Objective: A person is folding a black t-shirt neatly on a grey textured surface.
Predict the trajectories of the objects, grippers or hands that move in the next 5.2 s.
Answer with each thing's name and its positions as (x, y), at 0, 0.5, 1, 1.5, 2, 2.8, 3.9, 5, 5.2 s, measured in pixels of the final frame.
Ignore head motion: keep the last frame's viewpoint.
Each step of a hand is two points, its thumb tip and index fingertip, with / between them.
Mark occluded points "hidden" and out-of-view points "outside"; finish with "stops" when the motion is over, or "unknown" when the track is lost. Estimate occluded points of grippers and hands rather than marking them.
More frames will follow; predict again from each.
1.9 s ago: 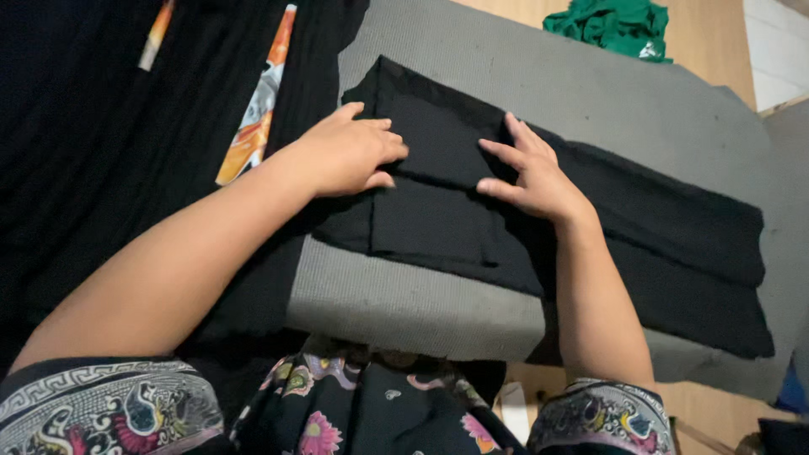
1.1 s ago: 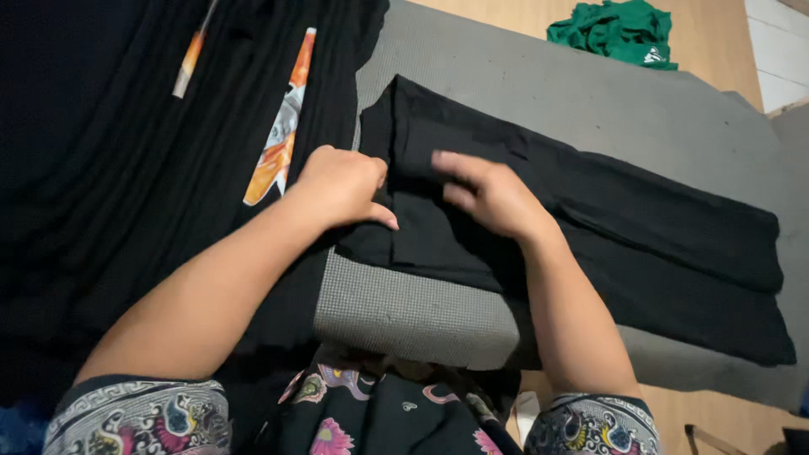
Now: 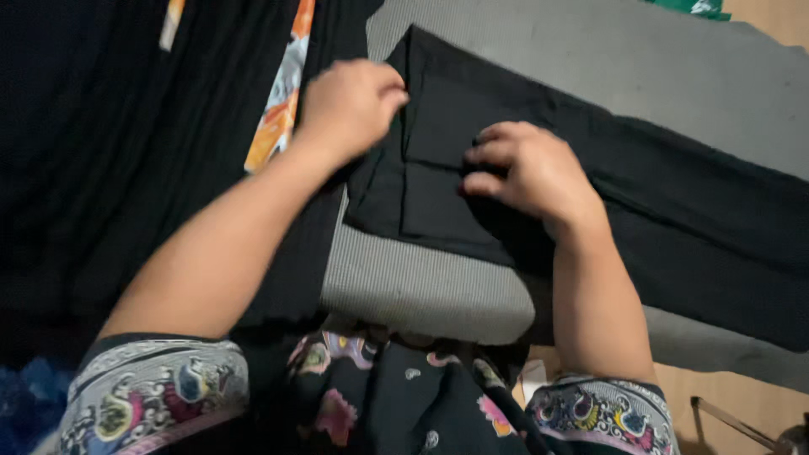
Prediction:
black t-shirt: (582, 190) (575, 204) (586, 203) (588, 199) (591, 202) (580, 182) (574, 188) (573, 189) (528, 173)
left hand: (400, 97)/(397, 94) (376, 211)/(365, 216) (380, 163)/(362, 162) (445, 121)/(425, 73) (454, 77)/(443, 51) (403, 90)/(392, 97) (445, 90)/(441, 45) (411, 17)/(402, 5) (374, 32)/(367, 14)
right hand: (469, 173)/(470, 150) (455, 174)/(451, 118) (591, 111)/(589, 111) (560, 129)/(571, 124) (559, 101)/(566, 87) (492, 126)/(495, 131) (477, 163)/(472, 109) (566, 128)/(579, 86) (580, 164)/(589, 139)

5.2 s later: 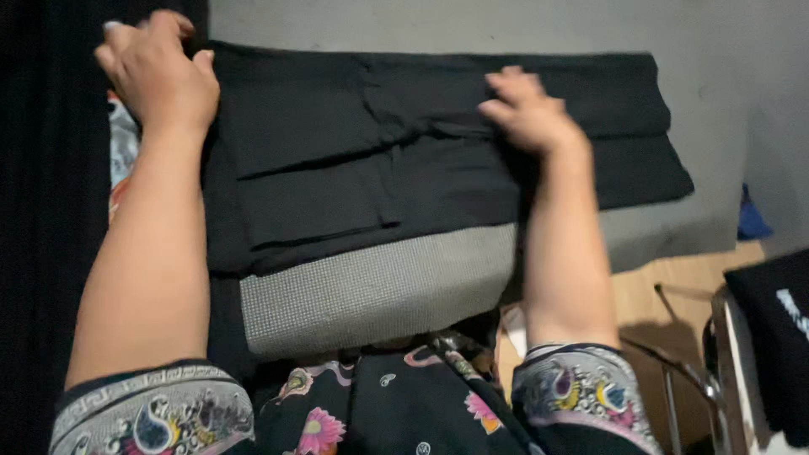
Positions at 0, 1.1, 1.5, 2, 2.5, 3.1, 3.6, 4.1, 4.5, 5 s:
black t-shirt: (442, 136) (477, 125) (484, 127) (494, 128) (511, 137) (500, 142) (514, 138) (520, 131) (526, 136) (531, 132)
left hand: (214, 49)/(195, 34) (376, 168)/(361, 84) (385, 169)/(370, 84) (396, 170)/(381, 85) (371, 148)/(332, 49) (276, 41)/(267, 47) (338, 82)/(314, 48) (432, 156)/(404, 74) (435, 158)/(405, 78) (328, 73)/(291, 29)
right hand: (494, 108)/(498, 76) (461, 205)/(458, 161) (663, 123)/(679, 131) (744, 94)/(739, 116) (642, 58)/(685, 33) (604, 75)/(634, 49) (441, 79)/(448, 53) (437, 61)/(434, 12) (471, 46)/outside (407, 113)/(404, 55)

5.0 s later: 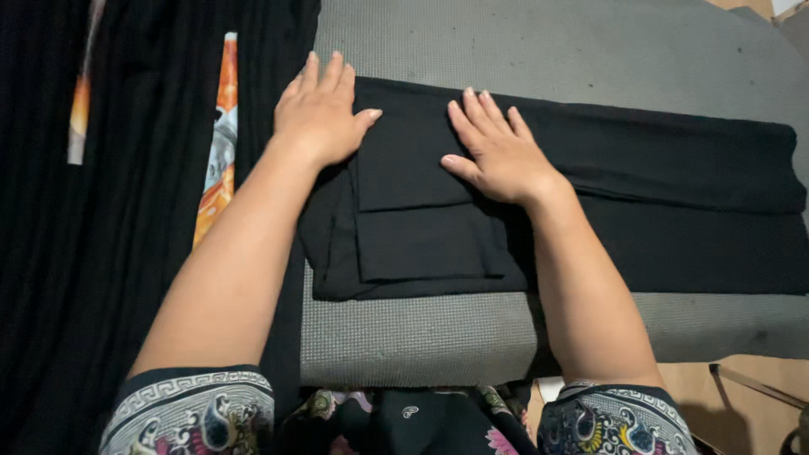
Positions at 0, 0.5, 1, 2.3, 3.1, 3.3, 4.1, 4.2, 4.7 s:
black t-shirt: (562, 196) (557, 197) (561, 191) (533, 230) (521, 233) (533, 224) (516, 257) (511, 254) (528, 219)
left hand: (379, 110)/(351, 64) (428, 263)/(451, 147) (405, 262)/(442, 148) (332, 242)/(292, 254) (295, 251)/(295, 253) (303, 253)/(289, 245) (332, 187)/(336, 156) (362, 157)/(361, 117) (403, 176)/(378, 120)
right hand: (447, 159)/(452, 105) (500, 218)/(479, 136) (494, 236)/(474, 133) (379, 226)/(377, 217) (367, 261)/(347, 232) (361, 312)/(331, 249) (361, 376)/(324, 330) (363, 318)/(344, 290) (450, 140)/(446, 129)

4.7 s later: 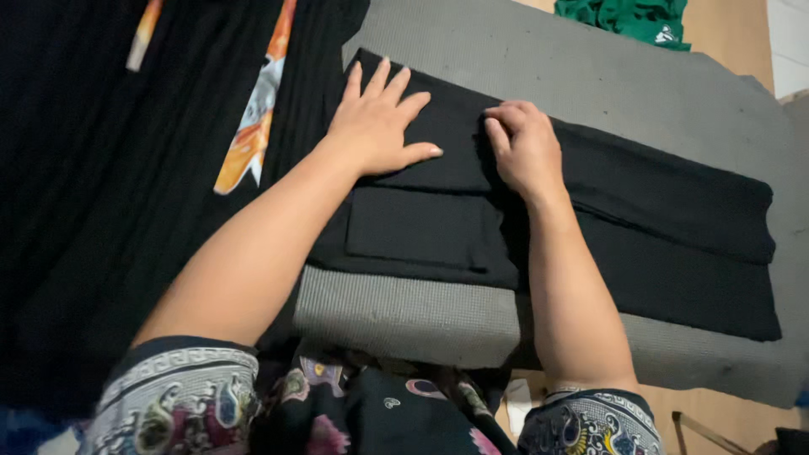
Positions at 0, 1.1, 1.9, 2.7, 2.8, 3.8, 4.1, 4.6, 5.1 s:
black t-shirt: (550, 206) (570, 195) stops
left hand: (440, 147)/(423, 93) (411, 79)/(420, 62) (409, 79)/(402, 75) (424, 99)/(418, 97) (427, 109)/(420, 100) (414, 114)/(415, 107) (427, 105)/(413, 102) (420, 83)/(396, 78) (405, 61)/(402, 49)
right hand: (488, 120)/(484, 113) (499, 123)/(503, 128) (508, 109)/(525, 123) (518, 106)/(523, 108) (518, 105)/(524, 111) (520, 129)/(527, 133) (526, 127)/(531, 130) (533, 110)/(546, 125) (535, 91)/(539, 91)

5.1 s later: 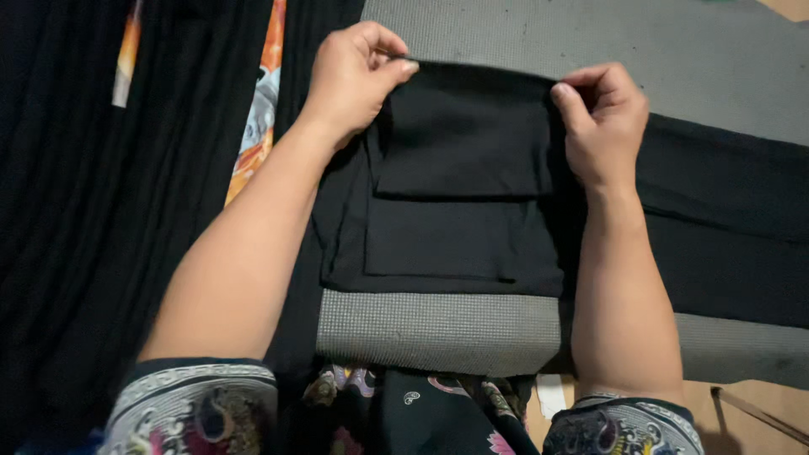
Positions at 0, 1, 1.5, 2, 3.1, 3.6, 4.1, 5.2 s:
black t-shirt: (600, 205) (599, 204) (591, 201) (588, 203) (582, 201) (573, 208) (578, 204) (581, 203)
left hand: (410, 64)/(406, 50) (428, 99)/(383, 4) (472, 142)/(500, 111) (489, 149)/(494, 119) (422, 100)/(425, 94) (411, 81)/(424, 41) unknown
right hand: (561, 87)/(566, 87) (543, 110)/(551, 86) (489, 130)/(501, 108) (499, 131)/(500, 138) (527, 136)/(549, 132) (538, 121)/(560, 98) (586, 90)/(598, 97) (545, 107)/(544, 81)

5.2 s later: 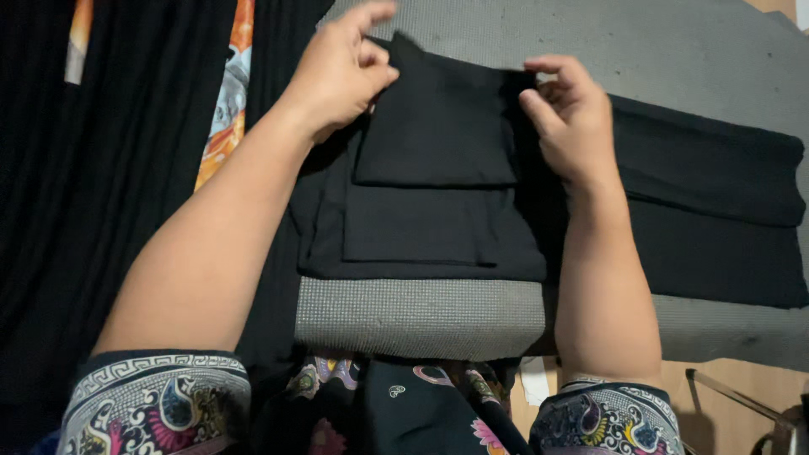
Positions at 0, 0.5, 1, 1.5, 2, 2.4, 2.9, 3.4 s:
left hand: (388, 73)/(393, 15) (379, 81)/(383, 18) (436, 208)/(454, 114) (462, 224)/(478, 210) (467, 245)/(492, 189) (473, 253)/(496, 228) (488, 263)/(516, 217) (467, 183)/(469, 173)
right hand: (527, 94)/(526, 68) (528, 118)/(533, 86) (511, 149)/(518, 145) (511, 192)/(533, 167) (501, 204)/(527, 166) (505, 230)/(529, 169) (510, 258)/(539, 200) (522, 252)/(522, 218)

